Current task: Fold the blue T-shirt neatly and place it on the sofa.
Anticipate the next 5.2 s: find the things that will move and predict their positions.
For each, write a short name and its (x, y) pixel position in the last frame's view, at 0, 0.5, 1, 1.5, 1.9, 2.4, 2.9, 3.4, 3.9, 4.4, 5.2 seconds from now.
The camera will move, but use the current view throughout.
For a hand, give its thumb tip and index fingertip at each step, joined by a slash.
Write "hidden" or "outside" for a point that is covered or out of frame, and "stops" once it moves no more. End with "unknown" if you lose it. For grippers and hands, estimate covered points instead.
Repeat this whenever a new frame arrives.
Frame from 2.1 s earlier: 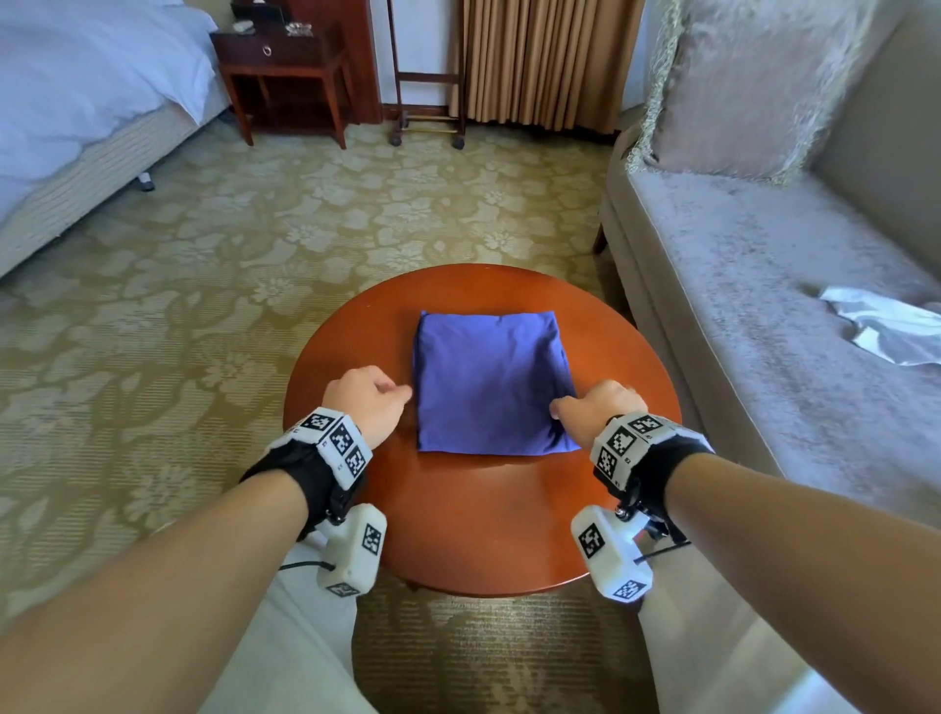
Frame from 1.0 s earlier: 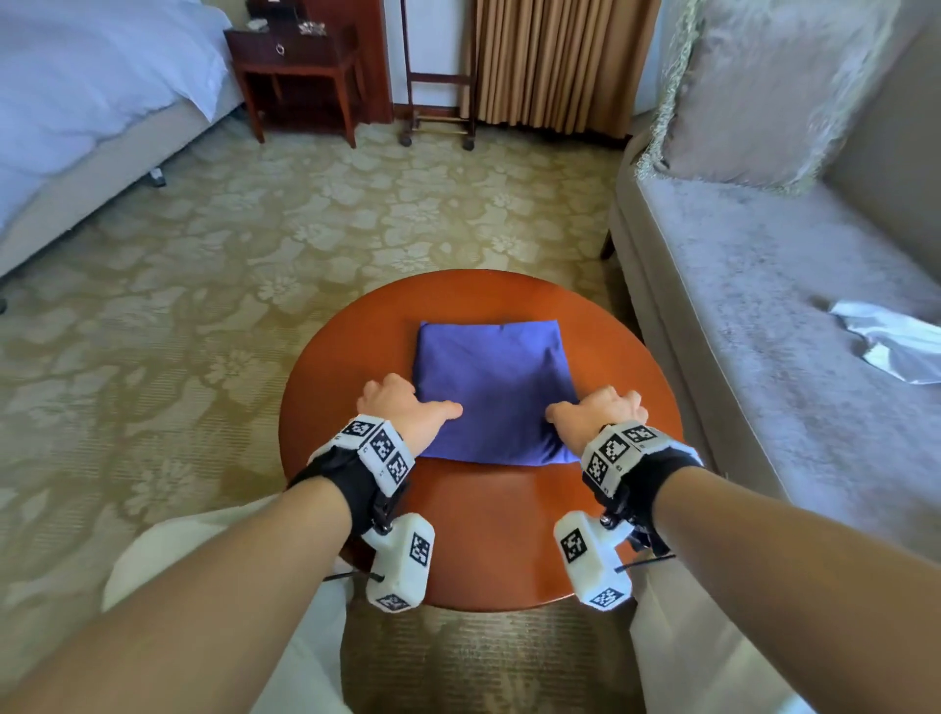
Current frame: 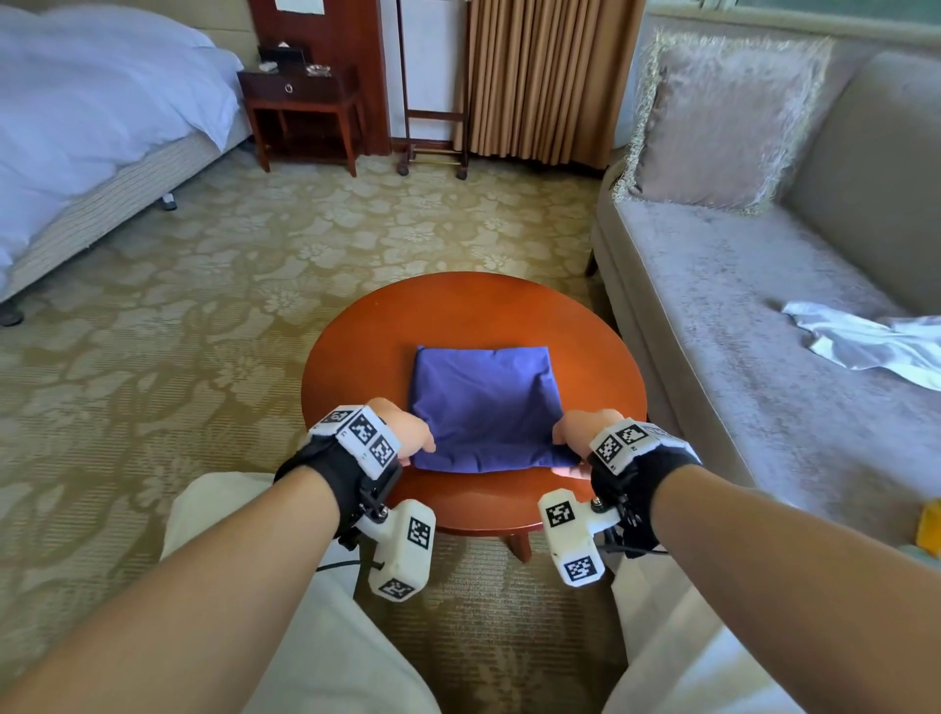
blue T-shirt: (488, 409) (486, 397) (488, 389) (491, 371) (484, 376) (477, 379) (485, 389) (500, 428) (525, 425) (778, 411) outside
left hand: (430, 445)/(410, 450) (429, 413)/(427, 385) (432, 400)/(430, 387) (433, 347)/(430, 352) (432, 339)/(417, 366) (462, 348)/(441, 315) (456, 362)/(427, 349) (468, 405)/(429, 403) (490, 413)/(464, 420) (722, 361)/(686, 376) outside
right hand: (554, 444)/(550, 450) (560, 385)/(556, 387) (565, 419)/(558, 399) (551, 363)/(546, 360) (536, 356)/(537, 364) (495, 367)/(512, 323) (518, 382)/(551, 362) (523, 436)/(537, 436) (574, 428)/(579, 433) (849, 423)/(847, 429) outside

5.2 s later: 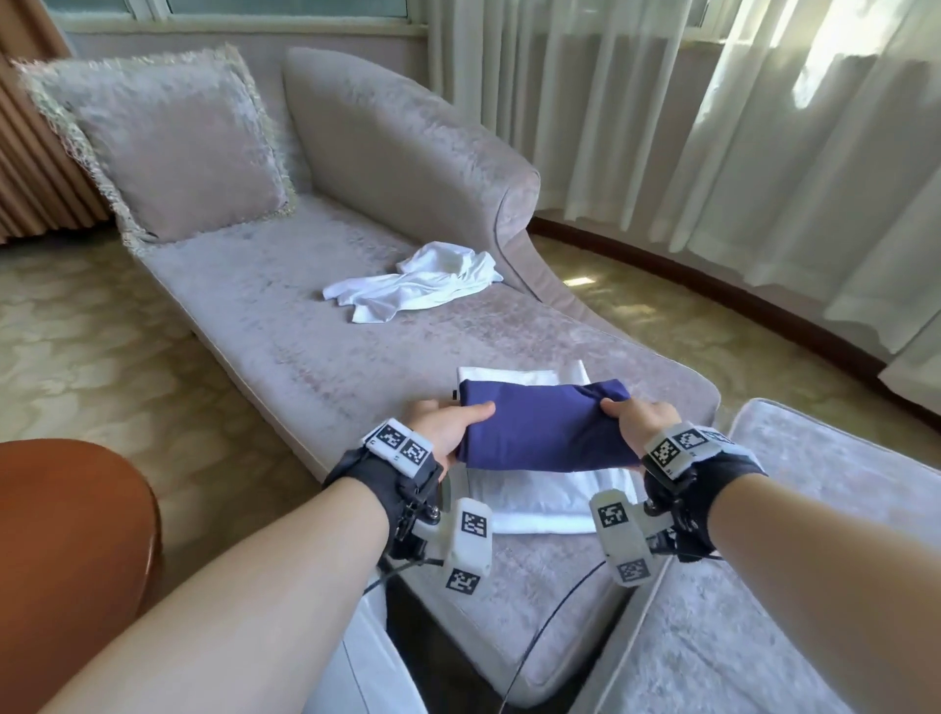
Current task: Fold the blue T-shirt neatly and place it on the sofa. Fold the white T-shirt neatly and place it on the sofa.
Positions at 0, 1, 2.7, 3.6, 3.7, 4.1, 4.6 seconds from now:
blue T-shirt: (541, 427) (526, 457) hidden hidden hidden hidden hidden
white T-shirt: (419, 281) (419, 281) (419, 281) (385, 284) (367, 283) (192, 342) outside
left hand: (496, 412)/(479, 411) (528, 450)/(515, 415) (304, 274)/(325, 284) (313, 313)/(308, 311) (294, 319)/(286, 314) (111, 336)/(116, 324) outside
right hand: (600, 399)/(620, 419) (530, 437)/(548, 407) (381, 300)/(393, 313) (347, 314)/(360, 317) (325, 309)/(329, 307) (132, 308)/(142, 306) outside

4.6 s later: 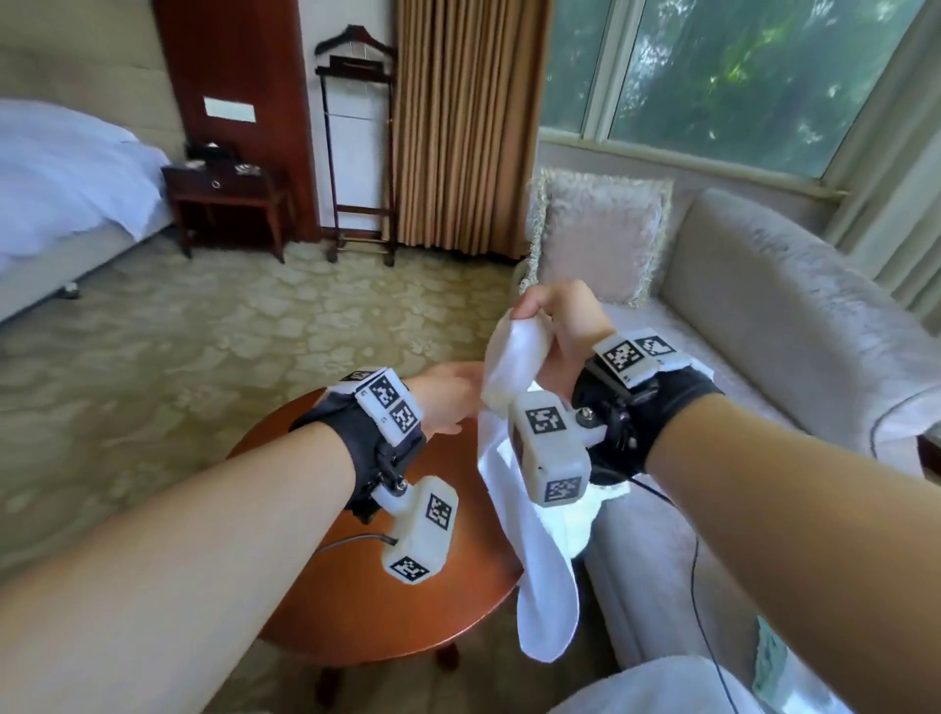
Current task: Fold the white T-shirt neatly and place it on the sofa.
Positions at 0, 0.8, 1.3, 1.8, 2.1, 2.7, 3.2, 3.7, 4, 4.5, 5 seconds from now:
white T-shirt: (522, 493) (401, 470) (391, 446) (401, 484) (411, 515) (402, 459) (404, 487) (379, 449) (384, 510) (361, 461) (301, 415)
left hand: (493, 394)/(509, 381) (326, 251)/(238, 287) (225, 284)/(230, 294) (274, 325)/(264, 315) (419, 410)/(441, 352) (347, 293)/(345, 299) (399, 349)/(391, 355) (338, 313)/(304, 274) (366, 388)/(393, 350) (283, 265)/(283, 241) outside/(41, 10)
right hand: (518, 321)/(525, 324) (416, 430)/(448, 425) (468, 407)/(478, 407) (478, 395)/(476, 387) (435, 391)/(423, 376) (461, 395)/(464, 403) (396, 349)/(412, 336) (402, 406)/(422, 392) (380, 396)/(386, 390) (428, 429)/(459, 424) (452, 333)/(453, 339)

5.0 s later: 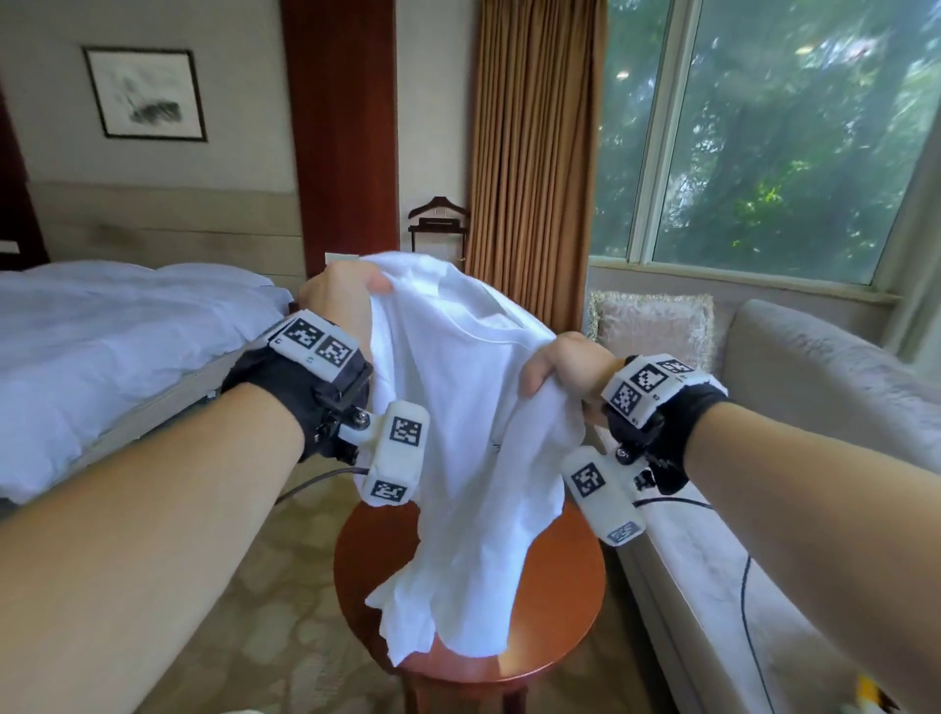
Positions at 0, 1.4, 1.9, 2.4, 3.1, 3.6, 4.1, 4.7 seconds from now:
white T-shirt: (463, 434) (468, 553) (467, 582) (467, 577) (471, 570) (459, 555) (468, 554) (483, 570)
left hand: (392, 276)/(386, 277) (365, 443)/(373, 451) (377, 484)/(365, 493) (402, 485)/(377, 471) (466, 500)/(452, 480) (572, 535)/(572, 529) stops
right hand: (535, 395)/(538, 394) (563, 460)/(574, 464) (546, 495)/(557, 500) (512, 499)/(528, 475) (531, 483)/(537, 473) (578, 542)/(586, 557) (610, 556)/(615, 550) (638, 540)/(633, 540)

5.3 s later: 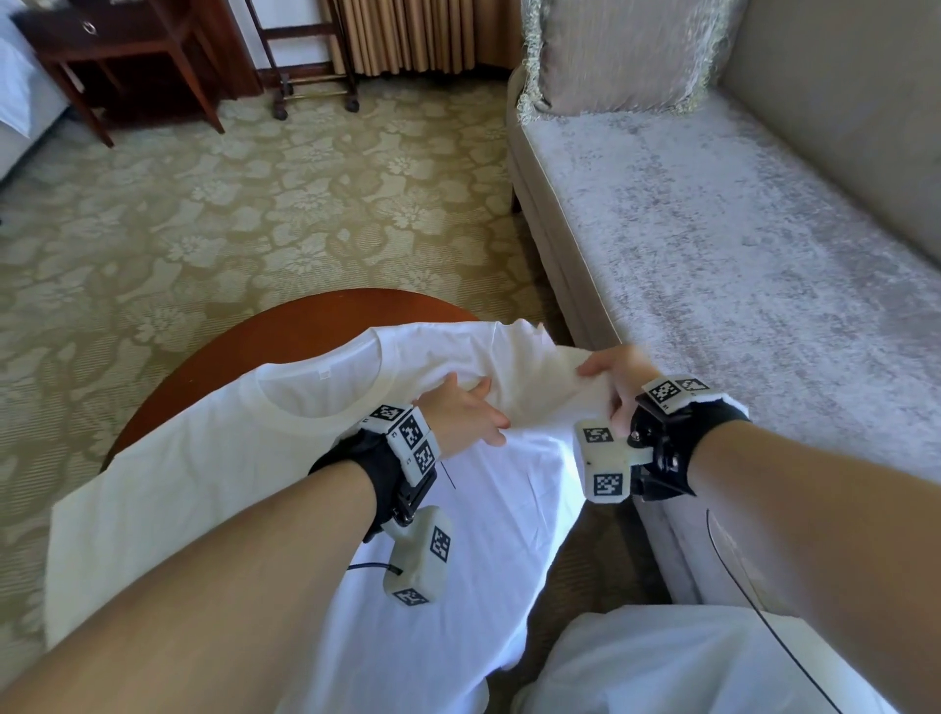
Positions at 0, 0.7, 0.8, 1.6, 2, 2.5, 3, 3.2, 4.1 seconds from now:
white T-shirt: (353, 508) (378, 522) (366, 532) (339, 521) (343, 527) (329, 530) (315, 533) (291, 547) (328, 542)
left hand: (500, 438)/(518, 418) (388, 399)/(394, 384) (321, 424)/(300, 418) (161, 441)/(109, 434) (106, 507)/(121, 514) unknown
right hand: (585, 384)/(586, 386) (460, 394)/(483, 342) (412, 433)/(433, 368) (340, 442)/(405, 367) (263, 474)/(339, 388) (259, 471)/(342, 388) (256, 473)/(341, 391) (251, 474)/(339, 392) (424, 409)/(488, 377)

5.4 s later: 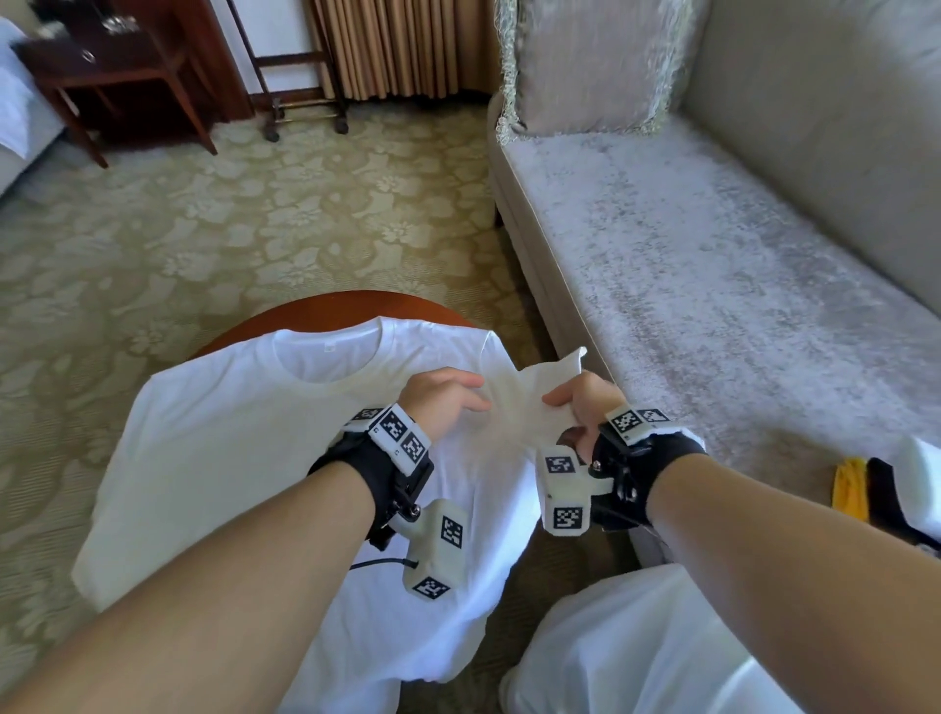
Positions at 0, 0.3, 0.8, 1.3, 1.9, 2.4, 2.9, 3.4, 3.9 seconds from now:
white T-shirt: (316, 478) (302, 493) (302, 498) (323, 481) (348, 477) (314, 485) (318, 502) (303, 505) (286, 516)
left hand: (482, 403)/(488, 379) (457, 386)/(460, 372) (426, 401)/(424, 411) (478, 344)/(453, 331) (470, 318)/(462, 329) (458, 404)/(459, 382) (202, 404)/(187, 427) (100, 496)/(143, 511) (58, 500)/(85, 479)
right hand: (545, 409)/(541, 389) (517, 392)/(490, 337) (463, 403)/(468, 376) (487, 395)/(496, 404) (467, 421)/(498, 428) (456, 417)/(476, 364) (274, 436)/(324, 378) (130, 554)/(153, 479) (130, 565)/(156, 481)

